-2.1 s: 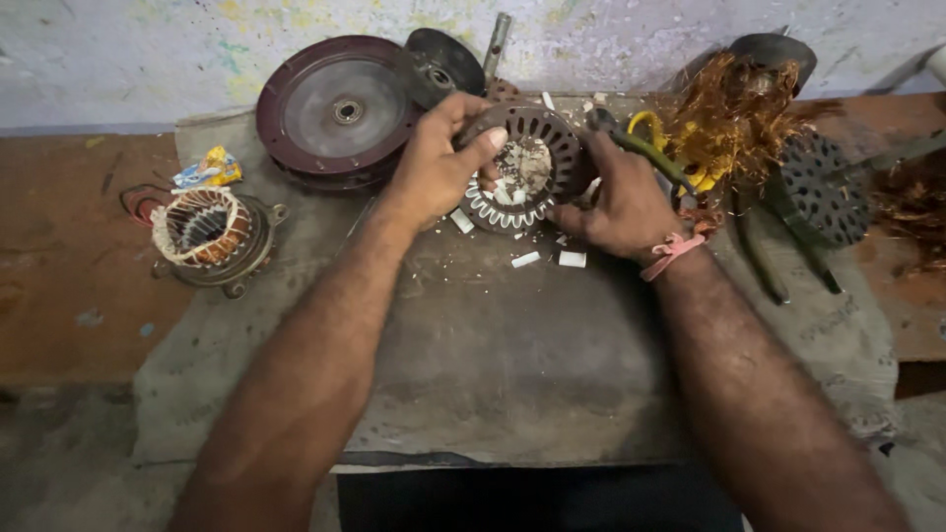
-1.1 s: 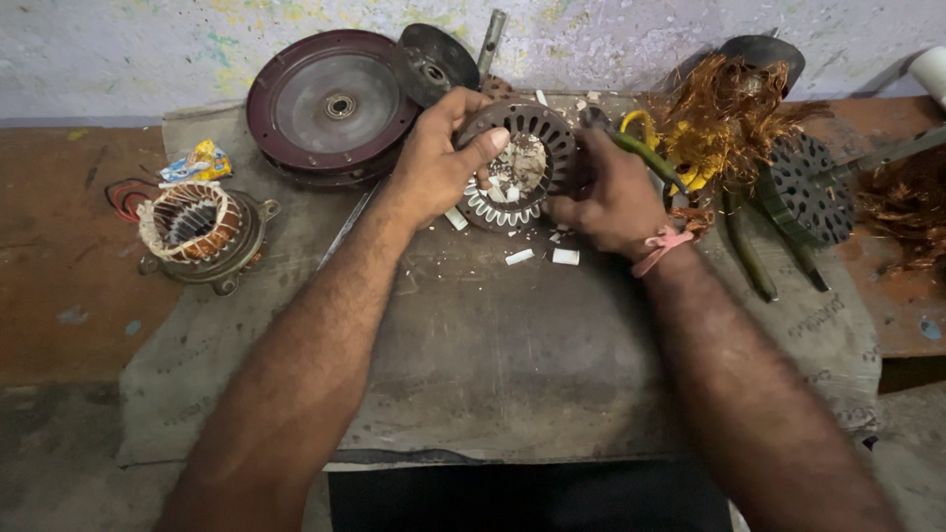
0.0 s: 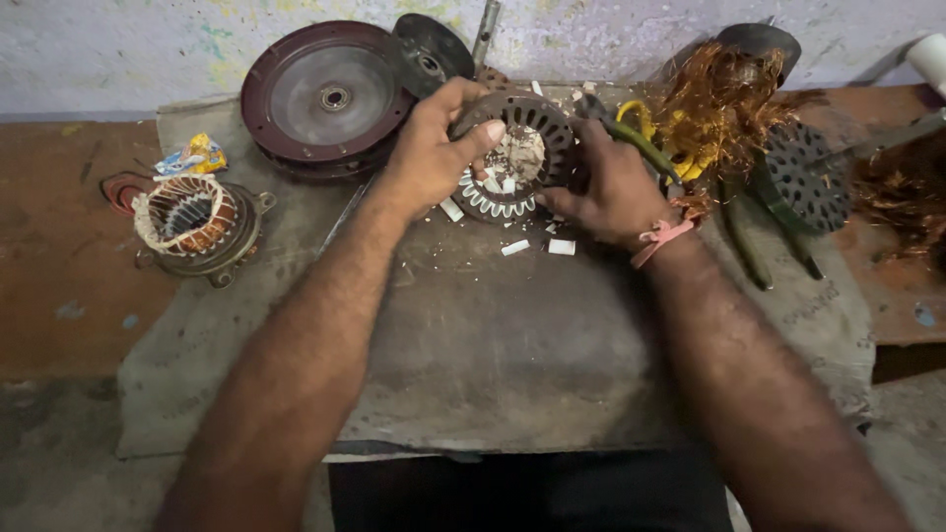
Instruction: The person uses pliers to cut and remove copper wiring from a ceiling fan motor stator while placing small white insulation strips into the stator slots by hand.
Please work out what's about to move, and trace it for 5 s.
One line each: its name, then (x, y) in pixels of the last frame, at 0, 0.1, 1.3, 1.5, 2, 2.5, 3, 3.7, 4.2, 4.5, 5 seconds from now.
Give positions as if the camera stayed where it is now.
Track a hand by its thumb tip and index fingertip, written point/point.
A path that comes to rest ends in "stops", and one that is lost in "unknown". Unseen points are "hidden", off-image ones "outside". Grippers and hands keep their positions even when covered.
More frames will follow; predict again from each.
brown slotted stator ring: (513, 158) (515, 158) (513, 157) (513, 158) (513, 158) (514, 156) (516, 155) (514, 162) (555, 208) (557, 207) (549, 203)
left hand: (501, 129)/(497, 103) (502, 130)/(496, 105) (504, 131)/(498, 109) (504, 130)/(498, 109) (506, 130)/(500, 102) (507, 130)/(499, 102) (508, 130)/(500, 102) (507, 141)/(507, 114) (538, 188)/(531, 169) (540, 192)/(528, 186) (484, 153)/(482, 141)
right hand: (544, 200)/(568, 129) (547, 201)/(568, 128) (553, 200)/(569, 138) (551, 202)/(571, 154) (552, 198)/(573, 146) (548, 196)/(576, 140) (558, 197)/(564, 154) (545, 197)/(563, 144) (560, 179)/(571, 160) (558, 179)/(569, 160) (566, 184)/(571, 162)

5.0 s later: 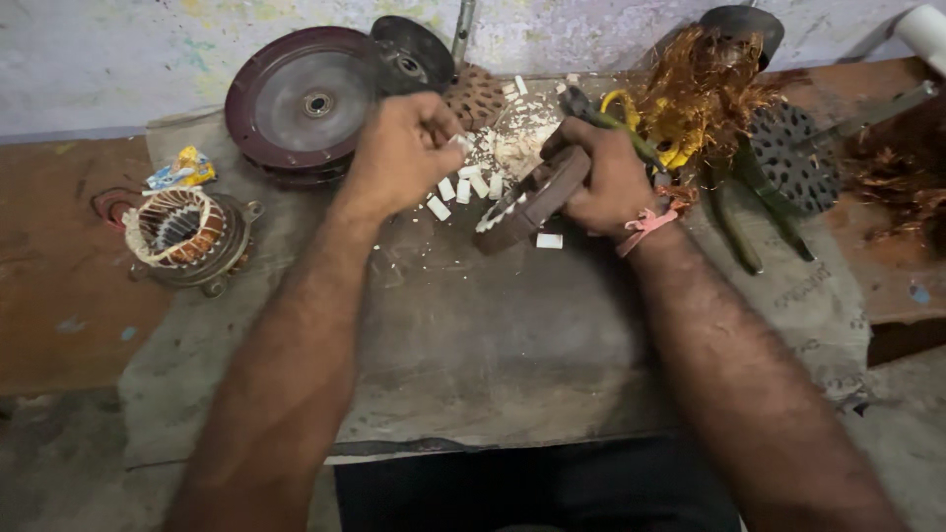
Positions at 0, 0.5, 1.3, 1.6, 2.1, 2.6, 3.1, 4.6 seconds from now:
brown slotted stator ring: (534, 199) (508, 174) (494, 157) (491, 159) (492, 157) (496, 156) (496, 159) (532, 196)
left hand: (466, 153)/(463, 141) (459, 116)/(492, 129) (465, 100)/(479, 105) (471, 109)/(482, 96) (472, 112)/(483, 96) (479, 117)/(485, 95) (484, 124)/(489, 99) (509, 146)/(508, 138)
right hand: (549, 180)/(553, 157) (543, 153)/(570, 131) (538, 191)/(543, 121) (539, 189)/(549, 129) (532, 187)/(540, 131) (536, 184)/(540, 154) (530, 198)/(531, 145) (539, 173)/(546, 142)

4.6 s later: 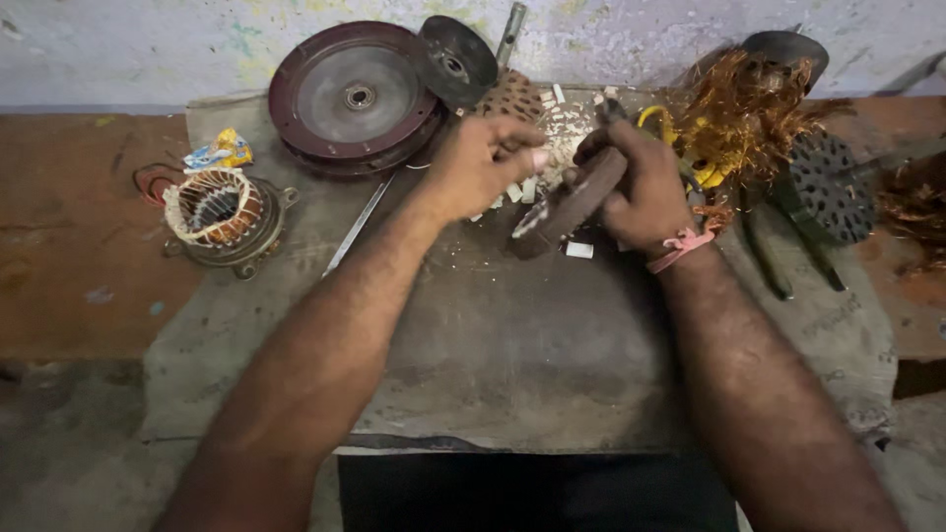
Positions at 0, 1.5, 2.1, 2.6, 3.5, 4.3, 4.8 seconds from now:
brown slotted stator ring: (569, 202) (561, 201) (548, 172) (532, 158) stops
left hand: (550, 152)/(548, 144) (495, 160)/(498, 147) (517, 137)/(533, 146) (520, 115)/(525, 122) (522, 115)/(524, 112) (525, 119)/(531, 118) (530, 125)/(529, 132)
right hand: (578, 180)/(587, 150) (585, 183)/(586, 150) (559, 165)/(610, 141) (575, 199)/(590, 117) (566, 191)/(589, 129) (567, 192)/(573, 142) (570, 198)/(594, 125)

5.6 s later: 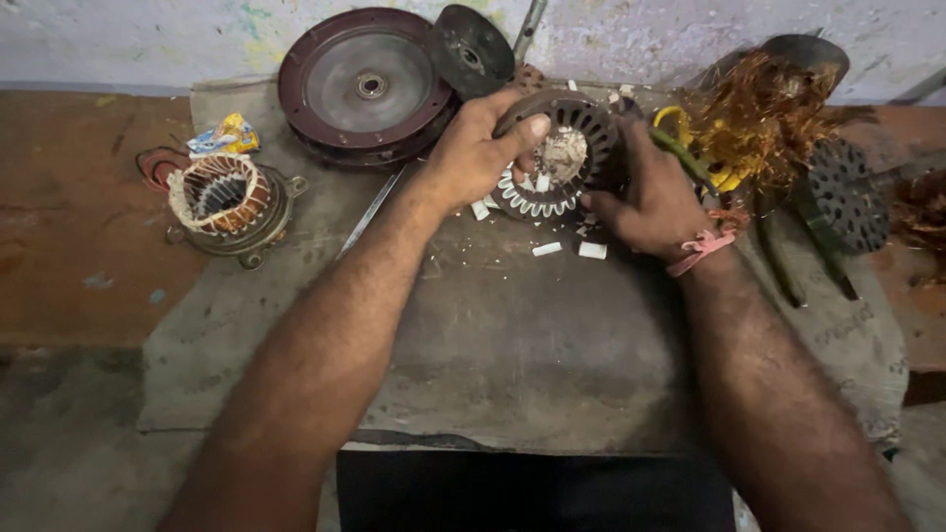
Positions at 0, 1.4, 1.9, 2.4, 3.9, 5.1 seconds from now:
brown slotted stator ring: (554, 157) (591, 207) (573, 191) (552, 163) (543, 162) (532, 185)
left hand: (545, 124)/(543, 128) (566, 189)/(554, 184) (505, 177)/(503, 168) (523, 121)/(528, 121) (539, 122)/(539, 112) (567, 120)/(535, 102)
right hand: (588, 201)/(610, 117) (586, 176)/(601, 148) (609, 173)/(614, 130) (571, 164)/(612, 128) (580, 194)/(587, 155) (541, 260)/(531, 200)

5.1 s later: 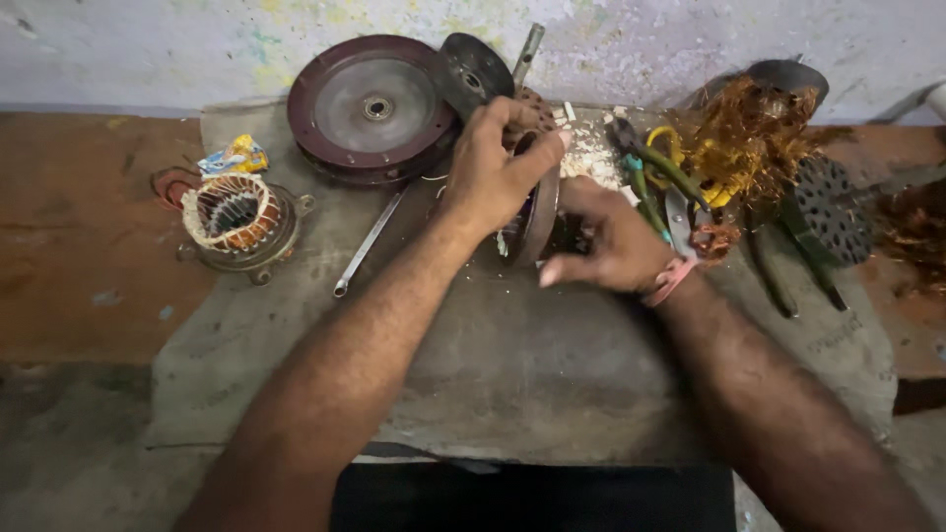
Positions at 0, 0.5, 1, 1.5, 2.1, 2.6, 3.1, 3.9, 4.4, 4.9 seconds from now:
brown slotted stator ring: (532, 202) (555, 164) (537, 170) (534, 172) (553, 178) stops
left hand: (565, 141)/(535, 124) (560, 155)/(542, 127) (531, 135)/(532, 126) (528, 137)/(523, 132) (535, 142)/(535, 128) (530, 136)/(530, 129) (535, 138)/(529, 135) (533, 137)/(527, 137) (537, 144)/(534, 133) (538, 143)/(531, 135)
right hand: (542, 275)/(532, 217) (535, 251)/(537, 212) (536, 240)/(544, 210) (540, 235)/(543, 229) (553, 232)/(565, 223) (558, 225)/(556, 200) (559, 223)/(559, 211) (561, 219)/(553, 207) stops

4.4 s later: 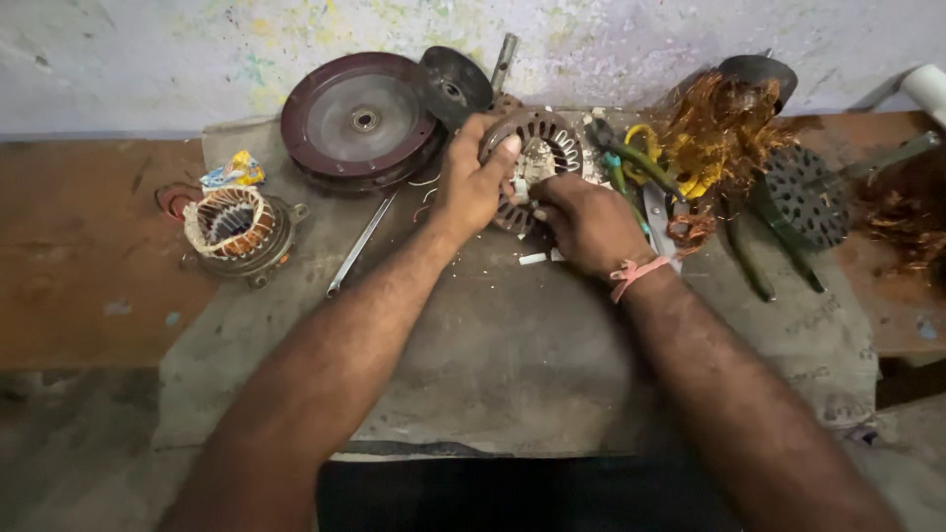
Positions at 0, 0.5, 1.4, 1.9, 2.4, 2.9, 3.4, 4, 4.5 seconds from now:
brown slotted stator ring: (532, 173) (533, 167) (551, 171) (562, 172) (563, 176) (566, 173) (563, 174) (544, 168) (528, 166)
left hand: (521, 137)/(518, 128) (522, 136)/(516, 130) (535, 145)/(529, 115) (547, 152)/(543, 115) (550, 157)/(550, 119) (556, 160)/(556, 121) (555, 158)/(557, 121) (533, 145)/(531, 115) (512, 131)/(513, 117)
right hand: (545, 210)/(538, 193) (544, 206)/(533, 195) (565, 183)/(579, 180) (542, 206)/(555, 205) (547, 212)/(552, 191) (542, 202)/(547, 191) (543, 214)/(543, 199) (616, 168)/(623, 160) (596, 169)/(627, 145)

